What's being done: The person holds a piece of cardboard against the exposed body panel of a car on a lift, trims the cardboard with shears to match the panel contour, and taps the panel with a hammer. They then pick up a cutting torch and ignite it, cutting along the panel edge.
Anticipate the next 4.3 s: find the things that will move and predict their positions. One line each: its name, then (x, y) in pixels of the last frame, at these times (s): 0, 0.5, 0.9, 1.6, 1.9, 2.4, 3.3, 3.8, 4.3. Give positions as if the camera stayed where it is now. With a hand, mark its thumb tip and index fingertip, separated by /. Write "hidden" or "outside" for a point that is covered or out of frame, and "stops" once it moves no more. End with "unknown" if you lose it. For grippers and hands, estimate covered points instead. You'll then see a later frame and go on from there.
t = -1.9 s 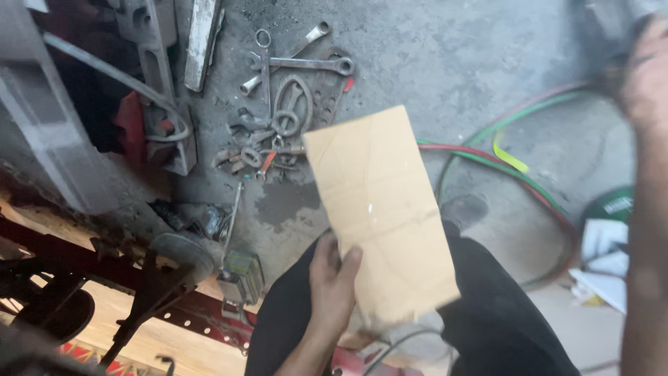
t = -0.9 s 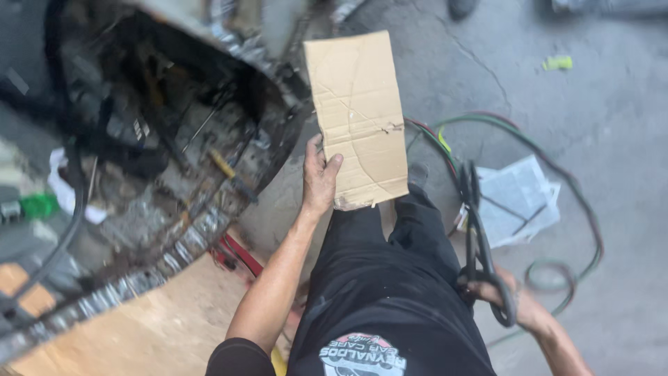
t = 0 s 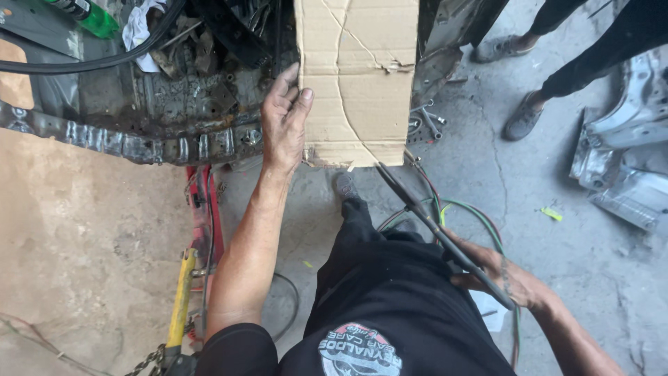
brown cardboard template: (357, 75) (359, 81) (369, 83) (388, 96) (387, 94) (395, 83) (415, 82) (424, 77) (437, 74)
large metal shears: (438, 232) (443, 235) (448, 239) (448, 243) (447, 240) (448, 239) (447, 238) (445, 235) (439, 230)
left hand: (312, 92)/(304, 65) (310, 95)/(300, 64) (317, 99)/(309, 66) (329, 107)/(323, 71) (329, 105)/(327, 70) (330, 102)/(327, 68) (344, 103)/(342, 67) (350, 102)/(350, 67) (353, 105)/(354, 72)
right hand: (453, 282)/(441, 228) (453, 286)/(445, 229) (457, 293)/(448, 231) (456, 297)/(448, 233) (457, 297)/(451, 237) (457, 294)/(452, 237) (456, 299)/(453, 233) (455, 298)/(450, 234) (453, 294)/(438, 246)

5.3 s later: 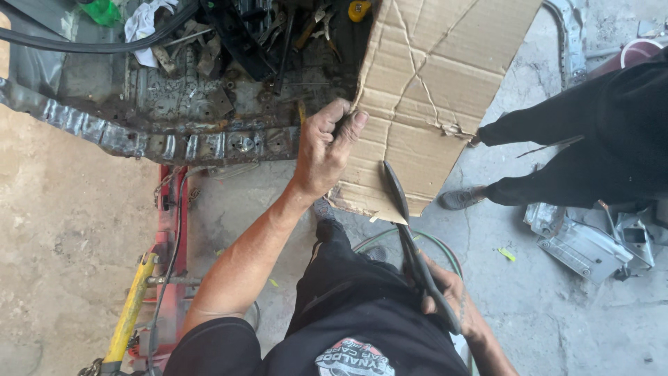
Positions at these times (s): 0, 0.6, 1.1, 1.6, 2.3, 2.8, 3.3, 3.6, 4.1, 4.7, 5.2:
brown cardboard template: (430, 104) (442, 100) (441, 103) (435, 102) (427, 103) (435, 111) (427, 108) (429, 110) (428, 115) (430, 121) (428, 124)
large metal shears: (413, 249) (409, 242) (408, 239) (406, 236) (406, 239) (407, 250) (405, 252) (409, 203) (407, 167) (400, 168) (395, 162)
left hand: (363, 115)/(349, 137) (365, 118)/(359, 134) (365, 121)/(364, 134) (365, 125)/(357, 142) (368, 112)/(354, 135) (373, 113)/(356, 136) (374, 120)/(360, 144) (377, 122)/(359, 152) (381, 128)/(365, 157) (383, 122)/(378, 133) (382, 129)/(376, 144)
right hand: (424, 310)/(404, 268) (414, 303)/(401, 270) (415, 299)/(396, 261) (405, 292)/(392, 262) (408, 291)/(392, 257) (405, 292)/(395, 269) (405, 286)/(393, 267) (403, 283)/(391, 266) (405, 278)/(392, 261) (390, 279)/(388, 262) (382, 279)/(383, 257)

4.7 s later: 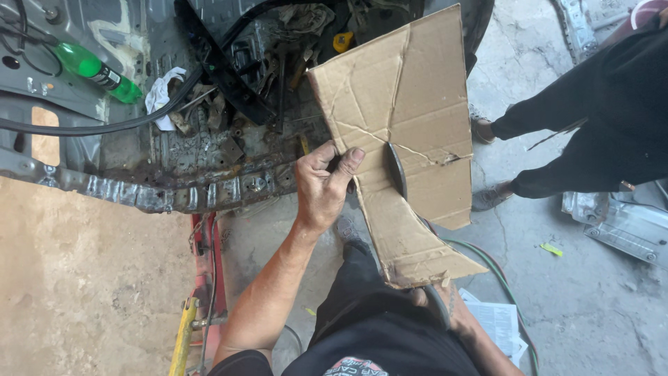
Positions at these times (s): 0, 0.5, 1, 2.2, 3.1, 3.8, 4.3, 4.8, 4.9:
brown cardboard template: (405, 141) (404, 143) (410, 147) (409, 168) (409, 179) (406, 188) (380, 190) (335, 134) (329, 129)
large metal shears: (402, 183) (399, 177) (398, 175) (388, 174) (381, 171) (381, 167) (358, 158) (310, 122) (309, 133)
left hand: (360, 150)/(360, 160) (361, 156)/(360, 170) (368, 160)/(359, 185) (357, 156)/(357, 169) (361, 174)/(365, 176) (363, 183)/(361, 200) (339, 188)/(343, 192) (286, 133)/(291, 132) (284, 122)/(288, 121)
right hand: (409, 296)/(408, 279) (406, 296)/(406, 274) (414, 274)/(405, 252) (427, 257)/(397, 251) (428, 250)/(391, 247) (458, 282)/(430, 266) (446, 270)/(422, 257) (335, 180)/(335, 174) (323, 166)/(324, 162)

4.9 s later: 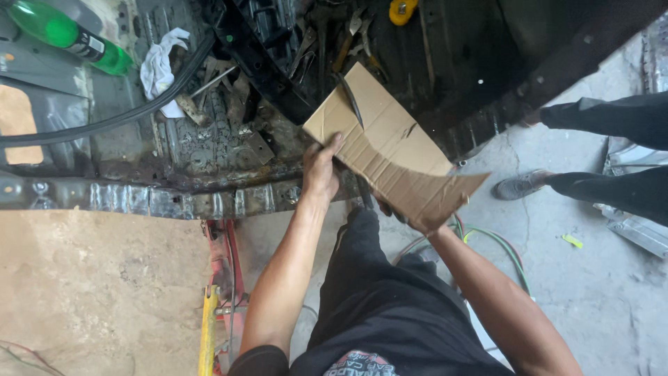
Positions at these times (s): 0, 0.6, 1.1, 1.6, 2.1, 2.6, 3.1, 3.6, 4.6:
brown cardboard template: (386, 138) (375, 131) (382, 126) (379, 123) (415, 117) (413, 142) (435, 166) (458, 176) (506, 205)
large metal shears: (357, 136) (354, 139) (356, 168) stops
concave cardboard offcut: hidden hidden (312, 146) (310, 152) (337, 140) (334, 137) (334, 137) (333, 134) (460, 187)
left hand: (340, 136)/(340, 130) (318, 113)/(322, 111) (286, 125)/(291, 122) (291, 129)/(294, 126) (322, 113)/(312, 104) (351, 186)/(347, 174) (355, 195)/(339, 178) (362, 182)/(350, 166) (404, 228)/(410, 216)
right hand: (385, 192)/(381, 181) (354, 176)/(356, 155) (366, 194)/(358, 175) (397, 135)/(400, 114) (434, 154)/(436, 148) (434, 188)/(435, 180) (450, 208)/(453, 203) (470, 222)/(472, 216) (470, 234)/(476, 225)

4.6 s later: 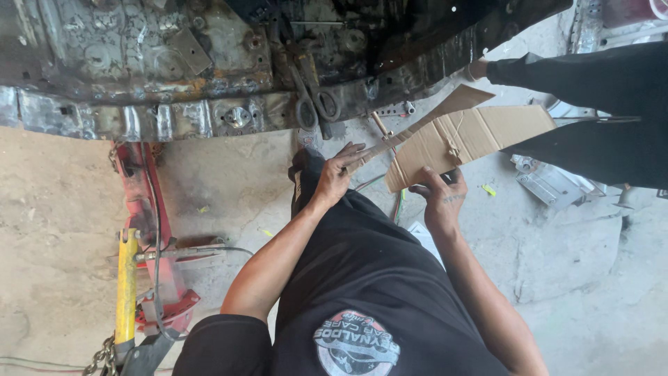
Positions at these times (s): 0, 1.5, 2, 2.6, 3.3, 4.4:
brown cardboard template: (464, 141) (64, 172) (36, 168) (22, 167) (27, 159) (25, 157)
left hand: (361, 164)/(367, 152) (79, 172)/(88, 169) (55, 165)/(54, 162) (39, 166)/(36, 161) (37, 161)/(42, 156) (28, 157)/(33, 152)
right hand: (428, 169)/(434, 161) (133, 184)/(110, 171) (113, 172)/(90, 155) (110, 174)/(91, 158) (97, 178)/(83, 160) (96, 173)/(83, 156)

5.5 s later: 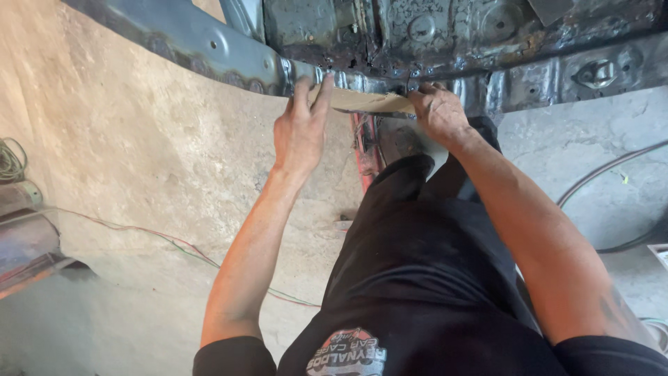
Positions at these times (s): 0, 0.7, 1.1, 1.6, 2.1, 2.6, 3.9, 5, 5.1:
brown cardboard template: (362, 101) (384, 91) (373, 78) (387, 35) (376, 31) (380, 26) (371, 37) stops
left hand: (310, 115)/(326, 76) (341, 72)/(339, 64) (373, 128)/(367, 109) (457, 88)/(446, 95) (445, 85)/(431, 94) (446, 81)/(418, 94) (455, 78)/(420, 95) (454, 78)/(410, 92) (454, 79)/(411, 92)
right hand: (418, 105)/(412, 100) (411, 94)/(414, 84) (406, 88)/(414, 81) (414, 71)/(416, 66) (412, 67)/(417, 62) (416, 61)/(424, 55) (375, 64)/(375, 57) (382, 59)/(379, 50) (383, 60)/(381, 51)

